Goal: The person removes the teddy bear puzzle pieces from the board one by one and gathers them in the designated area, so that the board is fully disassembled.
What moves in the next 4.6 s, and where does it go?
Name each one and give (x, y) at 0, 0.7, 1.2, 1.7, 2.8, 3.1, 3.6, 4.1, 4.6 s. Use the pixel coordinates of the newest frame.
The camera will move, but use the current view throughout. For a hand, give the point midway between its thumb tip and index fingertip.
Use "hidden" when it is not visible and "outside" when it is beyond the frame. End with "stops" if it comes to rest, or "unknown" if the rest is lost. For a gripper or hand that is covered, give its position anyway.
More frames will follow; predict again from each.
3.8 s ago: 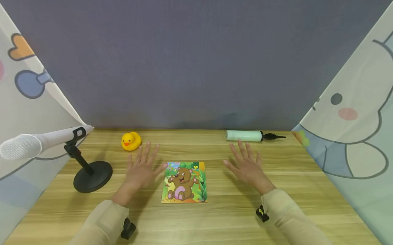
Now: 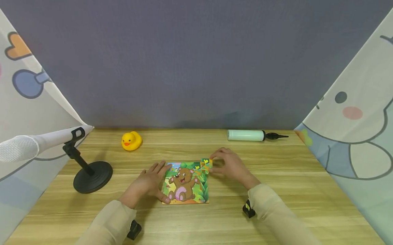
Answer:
corner puzzle piece with yellow butterfly: (206, 164) (224, 165) stops
right hand: (210, 168) (227, 168) (229, 169) (229, 168) (230, 168) (231, 168) (229, 164) (212, 173) (201, 182)

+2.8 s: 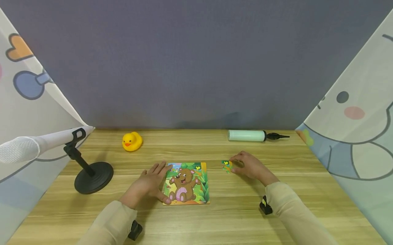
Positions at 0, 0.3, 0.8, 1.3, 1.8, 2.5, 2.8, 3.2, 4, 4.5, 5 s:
right hand: (231, 169) (232, 168) (229, 165) (213, 174) (202, 182) (200, 188) (200, 187) (201, 188) (200, 190) (200, 184) (199, 182)

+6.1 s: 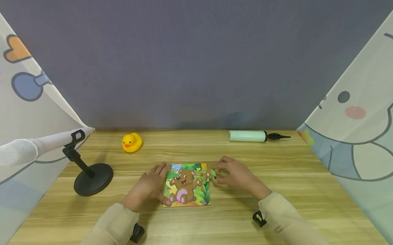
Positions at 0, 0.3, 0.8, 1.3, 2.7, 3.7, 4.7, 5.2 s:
puzzle piece with bear paw and leaves: (209, 176) (218, 174) (232, 169) (244, 167) (248, 166) stops
right hand: (213, 179) (221, 177) (237, 172) (249, 170) (252, 169) (218, 179) (201, 201) (202, 202)

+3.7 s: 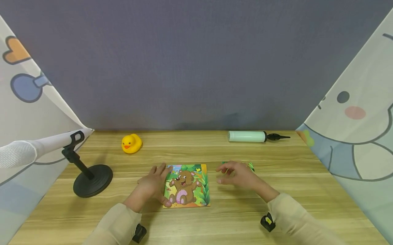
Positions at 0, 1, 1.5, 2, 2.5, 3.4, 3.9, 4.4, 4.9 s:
puzzle piece with green leaves: (201, 199) (201, 199) (201, 196) (201, 195) (201, 195) (201, 192) (200, 190) (207, 183) (227, 174)
right hand: (218, 179) (201, 201) (202, 203) (202, 202) (202, 203) (202, 195) (201, 195) (210, 188) (231, 178)

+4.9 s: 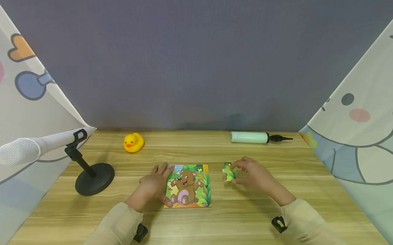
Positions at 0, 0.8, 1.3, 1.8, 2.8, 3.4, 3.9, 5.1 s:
puzzle piece with green leaves: (229, 175) (258, 170) (266, 168) stops
right hand: (233, 179) (263, 174) (271, 173) (272, 172) (233, 171) (207, 177) (201, 180) (192, 179)

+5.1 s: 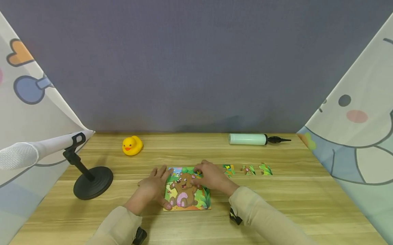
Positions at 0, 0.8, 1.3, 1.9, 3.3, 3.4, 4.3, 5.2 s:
puzzle piece with bear head: (187, 176) (187, 175) (187, 175) (187, 175) (189, 172) (190, 172) (193, 170) (215, 172)
right hand: (191, 181) (191, 183) (190, 180) (189, 180) (191, 176) (191, 175) (195, 173) (219, 175)

